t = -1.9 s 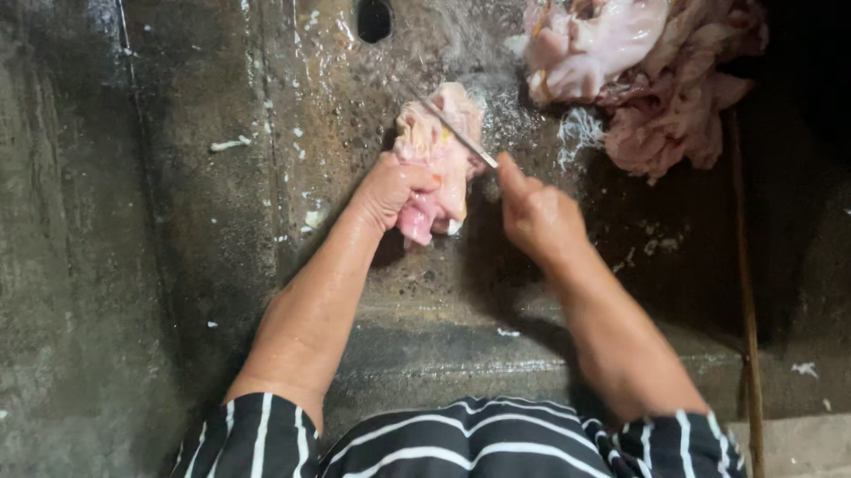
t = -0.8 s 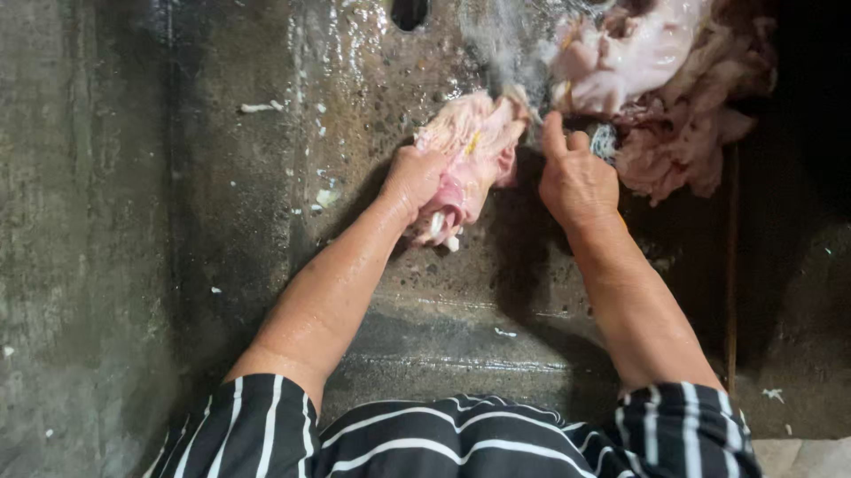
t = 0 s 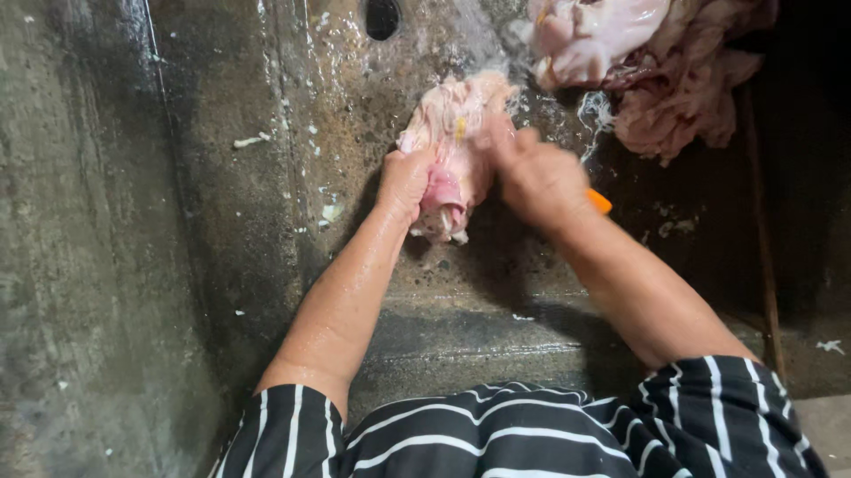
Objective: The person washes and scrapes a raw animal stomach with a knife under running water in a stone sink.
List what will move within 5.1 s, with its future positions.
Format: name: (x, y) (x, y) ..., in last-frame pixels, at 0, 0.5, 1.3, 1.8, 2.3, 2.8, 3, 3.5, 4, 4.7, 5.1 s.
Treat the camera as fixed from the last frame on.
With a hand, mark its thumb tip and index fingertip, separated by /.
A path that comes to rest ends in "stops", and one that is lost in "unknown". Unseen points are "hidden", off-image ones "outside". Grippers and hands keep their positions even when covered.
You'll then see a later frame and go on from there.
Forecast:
long knife with orange handle: (497, 143) (494, 139) (496, 158) (548, 108) (523, 157) (492, 167) (539, 126) (512, 154) (500, 170) (542, 127) (533, 129)
right hand: (516, 162)/(496, 123) (522, 162)/(493, 124) (548, 178)/(518, 133) (567, 168)/(554, 118) (560, 193)/(539, 150) (539, 194)/(510, 155) (562, 171)/(549, 124) (550, 197)/(531, 146) (537, 195)/(511, 155) (569, 175)/(555, 125) (559, 175)/(546, 122)

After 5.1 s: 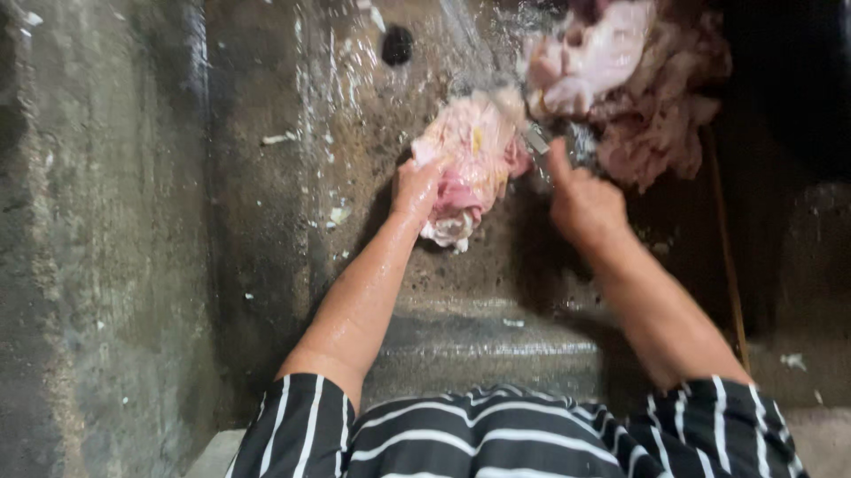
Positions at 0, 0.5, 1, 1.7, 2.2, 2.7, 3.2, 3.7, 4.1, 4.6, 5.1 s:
pale pink raw stomach piece: (469, 162) (467, 160) (453, 168) (457, 166) (452, 170) (453, 166) (456, 159) (455, 163) (457, 158) stops
long knife with orange handle: (539, 143) (527, 150) (558, 145) (546, 142) (539, 145) (500, 168) (493, 163) (494, 156) (491, 165) (512, 169) (537, 146)
left hand: (443, 157)/(445, 165) (436, 162)/(441, 162) (419, 164)/(398, 145) (449, 191)/(452, 185) (450, 185)/(455, 179) (451, 185)/(456, 181) (451, 187)/(459, 165) (453, 190)/(456, 176) (451, 185)/(457, 168) stops
right hand: (562, 187)/(551, 137) (555, 188)/(542, 141) (579, 194)/(574, 149) (567, 187)/(549, 146) (562, 187)/(547, 141) (546, 198)/(516, 155) (534, 194)/(504, 155) (539, 184)/(514, 142) (544, 191)/(520, 147) (555, 193)/(528, 151) (565, 181)/(548, 137)

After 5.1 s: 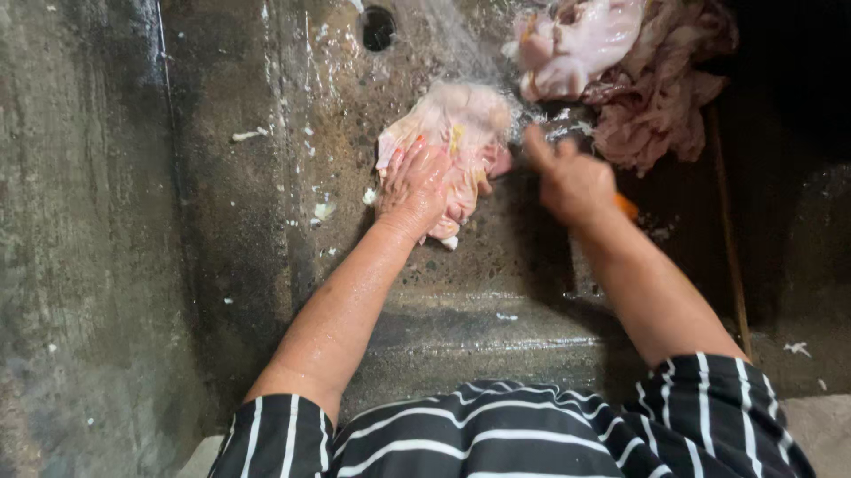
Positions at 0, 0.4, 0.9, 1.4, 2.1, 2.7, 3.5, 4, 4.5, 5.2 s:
pale pink raw stomach piece: (448, 154) (447, 170) (451, 175) (450, 212) (427, 122) (418, 101) (420, 116) (420, 114) (426, 109) (432, 109)
long knife with orange handle: (524, 134) (606, 106) (567, 56) (543, 79) (517, 104) (444, 116) (480, 107) (455, 111) (476, 102) (456, 116)
left hand: (443, 182)/(446, 158) (453, 137)/(444, 82) (460, 148)/(460, 131) (435, 201)/(434, 197) (416, 129)/(427, 85) (407, 125)/(423, 95) (416, 128)/(421, 108) (419, 128)/(427, 119) (418, 122)/(427, 111) (413, 117)/(424, 104)
right hand: (554, 169)/(534, 124) (587, 126)/(599, 74) (547, 62)/(552, 16) unknown

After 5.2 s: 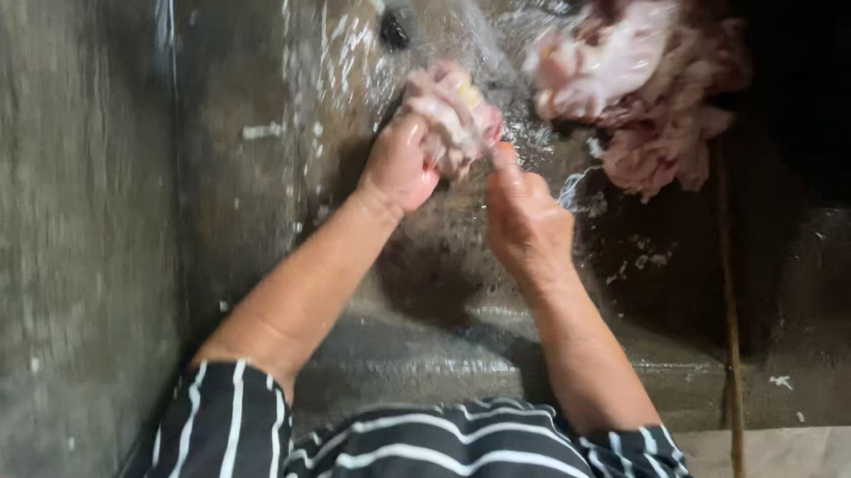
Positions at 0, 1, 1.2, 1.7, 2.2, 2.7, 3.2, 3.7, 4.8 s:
pale pink raw stomach piece: (451, 117) (433, 127) (433, 124) (455, 136) (450, 129) (454, 136) (459, 142) (462, 140) (457, 152)
long knife with orange handle: (476, 130) (479, 19) (491, 40) (513, 130) (500, 111) (489, 123) (517, 109) (489, 128) (512, 119)
left hand: (430, 122)/(443, 111) (421, 113)/(423, 99) (420, 115)/(425, 105) (448, 133)/(470, 113) (445, 140)/(475, 113) (450, 144)/(477, 104) (458, 139)/(488, 110) (457, 151)/(490, 119) (456, 141)/(486, 114)
right hand: (503, 182)/(511, 139) (498, 86)/(490, 30) (503, 100)/(504, 40) (522, 200)/(531, 156) (513, 181)/(523, 133) (513, 179)/(520, 137) (518, 171)/(525, 128) (517, 182)/(522, 140) (518, 180)/(521, 135)

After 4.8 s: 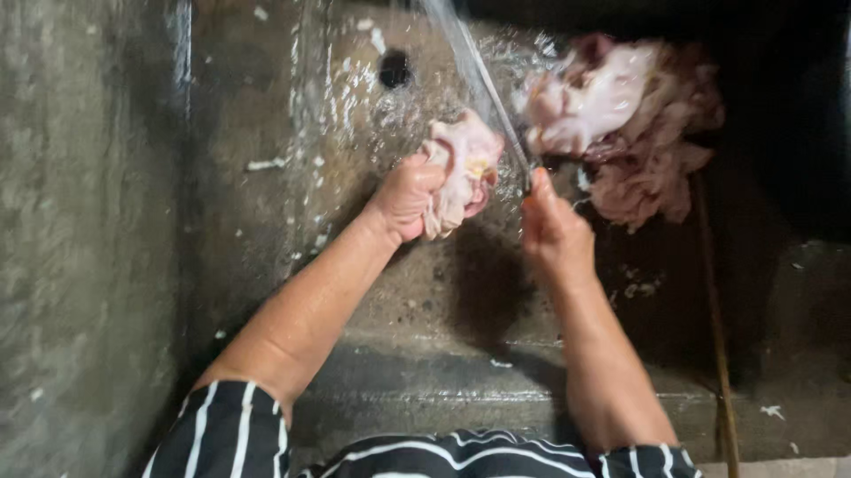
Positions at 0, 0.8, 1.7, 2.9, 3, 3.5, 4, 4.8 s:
pale pink raw stomach piece: (457, 170) (457, 145) (450, 166) (456, 182) (450, 188) (442, 259) (456, 288) (447, 285)
long knife with orange handle: (512, 141) (480, 135) (485, 40) (550, 178) (553, 198) (526, 264) (477, 269) (498, 281)
left hand: (457, 160)/(487, 135) (448, 154)/(482, 124) (455, 160)/(471, 141) (432, 187)/(455, 149) (423, 208)/(441, 165) (412, 268)/(435, 246) (433, 288)/(448, 276) (431, 282)/(449, 265)
right hand: (516, 199)/(520, 156) (508, 195)/(514, 156) (501, 112)/(497, 50) (543, 245)/(559, 207) (550, 259)/(568, 221) (519, 297)/(524, 273) (515, 305)/(515, 279) (503, 315)/(511, 293)

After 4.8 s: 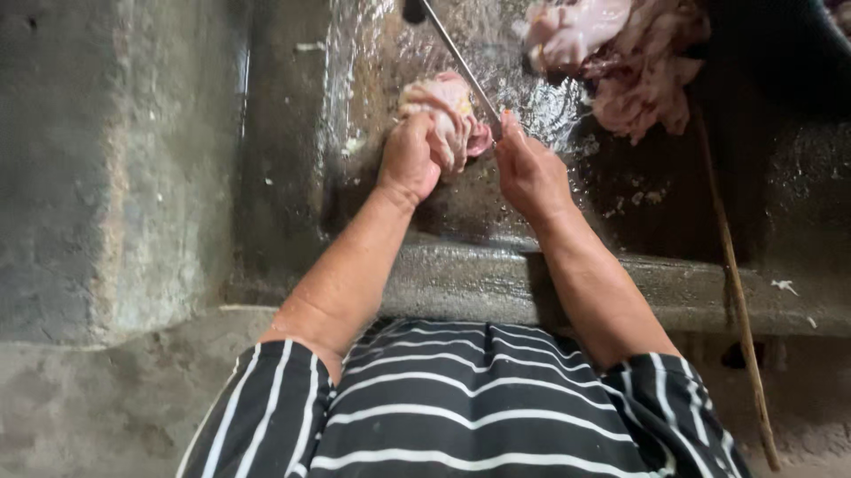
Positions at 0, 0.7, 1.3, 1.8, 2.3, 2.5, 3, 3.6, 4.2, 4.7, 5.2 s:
pale pink raw stomach piece: (445, 117) (439, 118) (442, 119) (450, 102) (453, 117) (448, 115) (440, 128) (439, 114) (434, 103) (439, 104) (440, 108)
long knife with orange handle: (485, 104) (469, 110) (473, 107) (474, 91) (483, 99) (491, 97) (525, 94) (485, 89) (457, 99) (482, 79) (490, 90)
left hand: (432, 113)/(445, 94) (423, 108)/(420, 104) (434, 113)/(449, 124) (439, 114)/(442, 116) (433, 107)/(452, 116) (425, 101)/(441, 104) (435, 104)/(442, 91) (424, 106)/(445, 86) (427, 107)/(445, 65) (427, 109)/(454, 72) (428, 107)/(448, 73)
right hand: (495, 146)/(496, 111) (485, 152)/(485, 108) (486, 152)/(488, 110) (493, 142)/(494, 108) (501, 137)/(500, 101) (505, 140)/(502, 104) (523, 125)/(529, 88) (488, 129)/(486, 94) (480, 133)/(481, 95) (495, 127)/(496, 89) (497, 126)/(495, 90)

